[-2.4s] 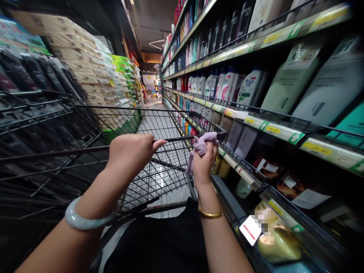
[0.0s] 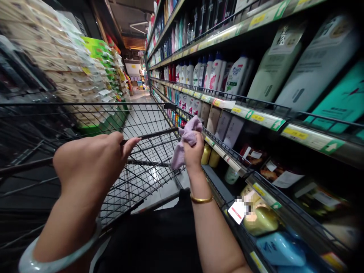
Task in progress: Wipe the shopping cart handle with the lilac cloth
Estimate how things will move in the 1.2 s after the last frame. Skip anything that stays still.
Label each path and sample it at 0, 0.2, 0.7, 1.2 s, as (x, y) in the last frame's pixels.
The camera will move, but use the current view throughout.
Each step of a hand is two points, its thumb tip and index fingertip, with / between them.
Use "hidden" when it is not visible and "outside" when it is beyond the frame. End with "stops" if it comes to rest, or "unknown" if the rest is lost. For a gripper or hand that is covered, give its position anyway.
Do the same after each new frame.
lilac cloth: (188, 138) (196, 150) (195, 148) (191, 144)
left hand: (137, 141)/(118, 154) (137, 142)/(120, 153) (136, 142)/(118, 153) (135, 143)/(130, 153)
right hand: (188, 140)/(191, 135) (202, 142)/(204, 138) (197, 144)/(200, 141) (191, 144)/(194, 140)

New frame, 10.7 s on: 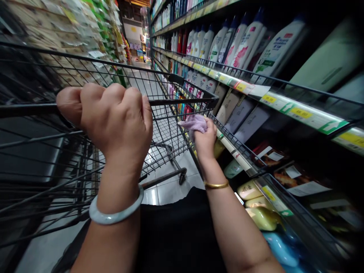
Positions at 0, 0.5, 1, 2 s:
lilac cloth: (195, 124) (198, 126) (209, 125) (164, 136)
right hand: (196, 128)/(199, 118) (200, 127)/(201, 120) (208, 127)/(211, 120) (165, 139)/(162, 130)

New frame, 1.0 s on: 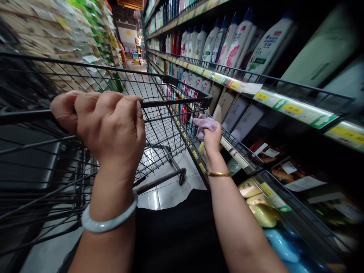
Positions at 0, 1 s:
lilac cloth: (204, 125) (159, 139)
left hand: (145, 108)/(146, 106) (150, 118)/(149, 120)
right hand: (203, 127)/(206, 120) (160, 141)/(156, 132)

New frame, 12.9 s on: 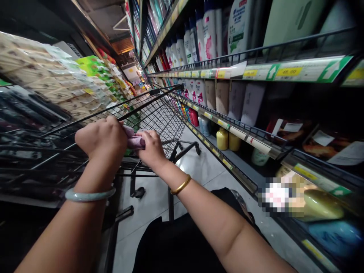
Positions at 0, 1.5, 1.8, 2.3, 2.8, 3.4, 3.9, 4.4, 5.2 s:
lilac cloth: (134, 140) (151, 129) (179, 128) (167, 124) (154, 127) (149, 143) (153, 152) (163, 155) (154, 166)
black wire shopping cart: (111, 144) (132, 150) (132, 155) (129, 158) (121, 165) (120, 156) (130, 151) (131, 153) (117, 160)
left hand: (122, 126)/(118, 131) (143, 155)/(139, 115) (144, 162)/(139, 120) (139, 163)/(135, 125) (145, 154)/(135, 131) (141, 148)/(135, 126) (131, 143)/(128, 127) (135, 148)/(133, 124) (125, 141)/(130, 132)
right hand: (138, 148)/(136, 136) (158, 127)/(154, 120) (182, 129)/(179, 124) (172, 128)/(168, 121) (156, 132)/(153, 124) (154, 146)/(151, 138) (159, 153)/(156, 147) (167, 158)/(167, 152) (149, 170)/(149, 162)

